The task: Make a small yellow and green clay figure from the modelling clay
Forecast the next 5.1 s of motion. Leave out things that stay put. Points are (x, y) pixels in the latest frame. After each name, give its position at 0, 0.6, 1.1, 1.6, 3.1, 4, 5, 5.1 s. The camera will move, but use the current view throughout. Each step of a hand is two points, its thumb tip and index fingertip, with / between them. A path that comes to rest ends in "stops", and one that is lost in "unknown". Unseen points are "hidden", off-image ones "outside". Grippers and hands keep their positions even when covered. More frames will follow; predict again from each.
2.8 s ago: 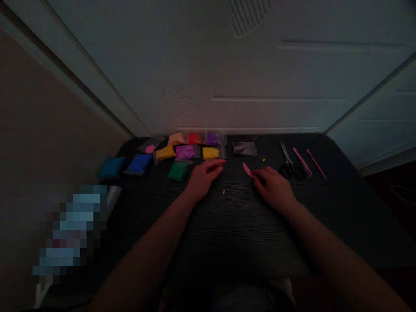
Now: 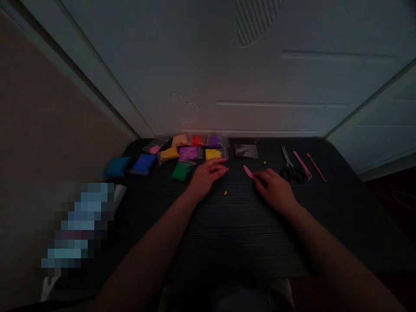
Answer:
right hand: (258, 180)/(253, 175) (258, 180)/(254, 175) (258, 180)/(253, 176) (258, 180)/(254, 175) (257, 180)/(253, 175) (257, 179)/(254, 170) (244, 173)/(242, 170) (244, 170)/(242, 167)

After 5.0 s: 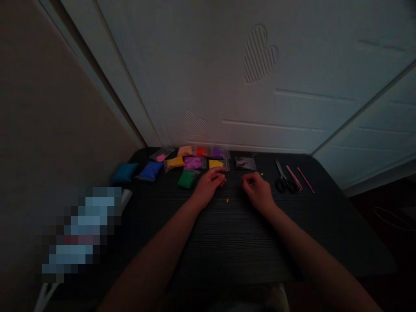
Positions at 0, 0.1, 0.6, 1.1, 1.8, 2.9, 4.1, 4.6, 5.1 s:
left hand: (224, 176)/(226, 169) (224, 176)/(226, 169) (224, 176)/(226, 169) (224, 176)/(225, 169) (224, 176)/(225, 171) (226, 178)/(226, 171) (226, 179)/(225, 173) (226, 180)/(226, 180) (226, 178)/(226, 179)
right hand: (245, 182)/(243, 179) (245, 179)/(243, 177) (260, 173)/(256, 171) (244, 187)/(238, 182) (247, 181)/(244, 181) (249, 183)/(243, 178) (246, 183)/(247, 187) (245, 186)/(247, 191) (244, 186)/(244, 192)

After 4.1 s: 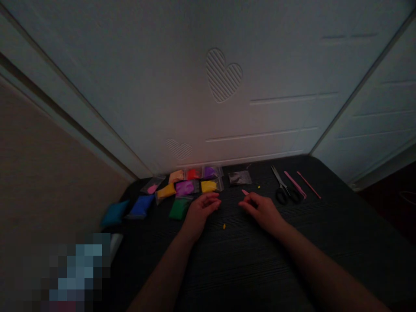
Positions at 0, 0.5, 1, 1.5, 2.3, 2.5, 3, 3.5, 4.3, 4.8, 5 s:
left hand: (219, 203)/(219, 195) (220, 204)/(220, 203) (219, 202)/(220, 202) (217, 201)/(219, 203) (218, 202)/(219, 203) (219, 202)/(218, 203) (218, 201)/(218, 203) (220, 208)/(225, 202) (217, 210)/(223, 202) unknown
right hand: (241, 205)/(244, 207) (240, 208)/(244, 212) (239, 208)/(241, 213) (238, 213)/(242, 214) (243, 205)/(236, 200) (242, 206)/(237, 202) (239, 209)/(239, 208) (242, 207)/(238, 204) (244, 204)/(238, 198) (243, 206)/(239, 203) (243, 207)/(239, 203)

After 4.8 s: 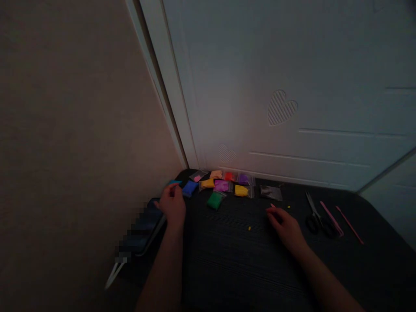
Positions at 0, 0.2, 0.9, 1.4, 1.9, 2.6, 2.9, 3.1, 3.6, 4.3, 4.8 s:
right hand: (271, 216)/(267, 212) (270, 216)/(267, 212) (271, 215)/(267, 208) (269, 214)/(264, 212) (266, 217)/(266, 217) (266, 216)/(268, 222) (265, 217)/(268, 221) (265, 217)/(267, 220) (264, 217)/(268, 222) (266, 215)/(267, 221) (267, 217)/(264, 215)

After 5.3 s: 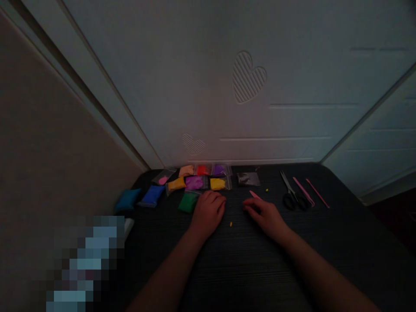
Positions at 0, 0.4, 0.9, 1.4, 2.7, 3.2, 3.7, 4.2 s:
right hand: (248, 208)/(243, 204) (247, 210)/(243, 208) (246, 212)/(242, 206) (249, 219)/(242, 207) stops

